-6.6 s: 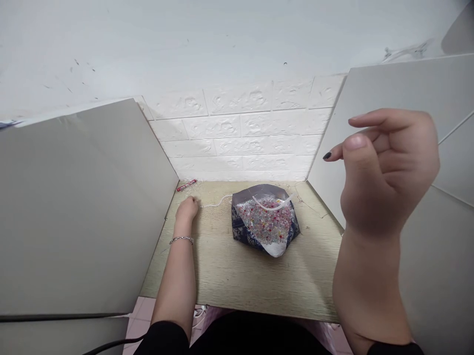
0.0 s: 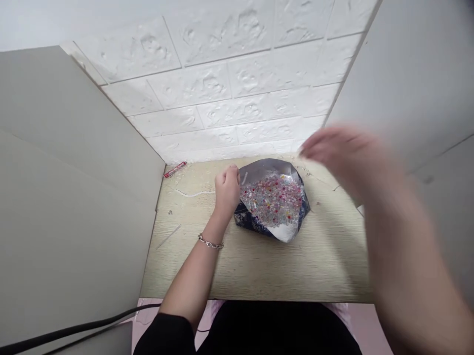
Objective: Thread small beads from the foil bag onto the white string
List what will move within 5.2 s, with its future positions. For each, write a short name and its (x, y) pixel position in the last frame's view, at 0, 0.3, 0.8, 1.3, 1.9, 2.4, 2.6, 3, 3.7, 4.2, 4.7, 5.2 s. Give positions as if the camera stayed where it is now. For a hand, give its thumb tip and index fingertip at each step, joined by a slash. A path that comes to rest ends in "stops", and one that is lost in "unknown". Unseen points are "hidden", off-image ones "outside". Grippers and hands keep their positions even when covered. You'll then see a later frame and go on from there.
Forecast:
left hand: (234, 166)/(233, 183) (236, 170)/(233, 184) (237, 171)/(235, 185) (240, 172)/(238, 185) (242, 173)/(240, 186) (248, 176)/(244, 189) (249, 176)/(245, 190) (249, 175)/(249, 189) (251, 176)/(253, 189) (253, 177)/(254, 190) (253, 177)/(254, 190) (262, 180)/(266, 173)

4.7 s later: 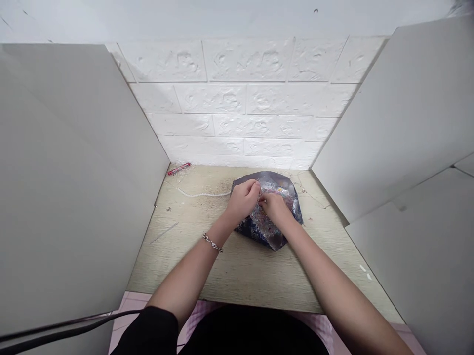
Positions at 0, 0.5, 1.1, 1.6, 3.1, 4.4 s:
left hand: (258, 184)/(257, 196) (265, 188)/(268, 183) (267, 192)/(265, 175) (268, 187)/(267, 192) (271, 192)/(275, 195) (271, 194)/(274, 196)
right hand: (262, 202)/(258, 204) (279, 187)/(280, 189) (280, 187)/(282, 189) (282, 186)/(282, 188) (278, 190)/(275, 189) (277, 191)/(272, 190)

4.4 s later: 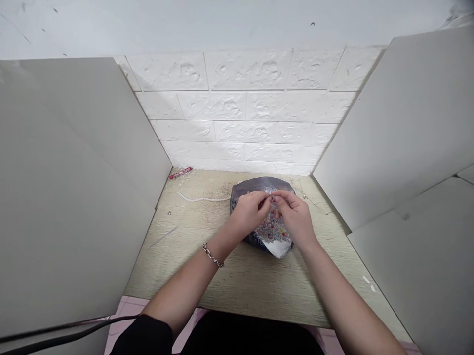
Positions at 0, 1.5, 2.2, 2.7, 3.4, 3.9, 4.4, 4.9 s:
left hand: (270, 200)/(273, 203) (271, 200)/(274, 205) (273, 197)/(272, 210) (271, 197)/(270, 210) (271, 198)/(269, 211) (271, 197)/(270, 213) (272, 197)/(272, 208) (276, 202)/(275, 209)

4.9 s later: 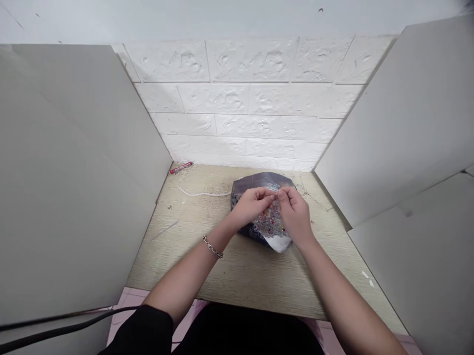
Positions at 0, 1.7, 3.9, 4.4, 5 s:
left hand: (277, 197)/(276, 204) (251, 221)/(254, 226) (249, 221)/(251, 227) unknown
right hand: (280, 193)/(277, 198) (262, 233)/(260, 235) (258, 231)/(255, 233) (266, 209)/(266, 212) (259, 225)/(258, 229)

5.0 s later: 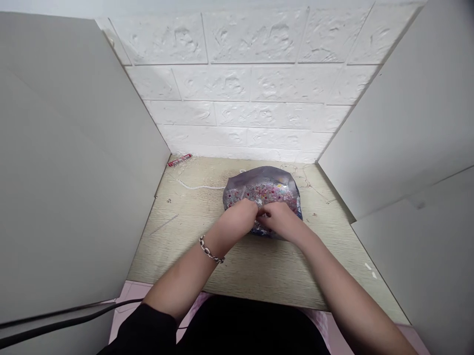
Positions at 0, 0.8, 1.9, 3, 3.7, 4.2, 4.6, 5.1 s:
right hand: (260, 218)/(259, 222) (300, 171)/(303, 177) (287, 197)/(285, 195) (282, 196)/(286, 195) (285, 196)/(283, 196) (287, 171)/(288, 177) (273, 191)/(282, 196) (281, 203)/(279, 204)

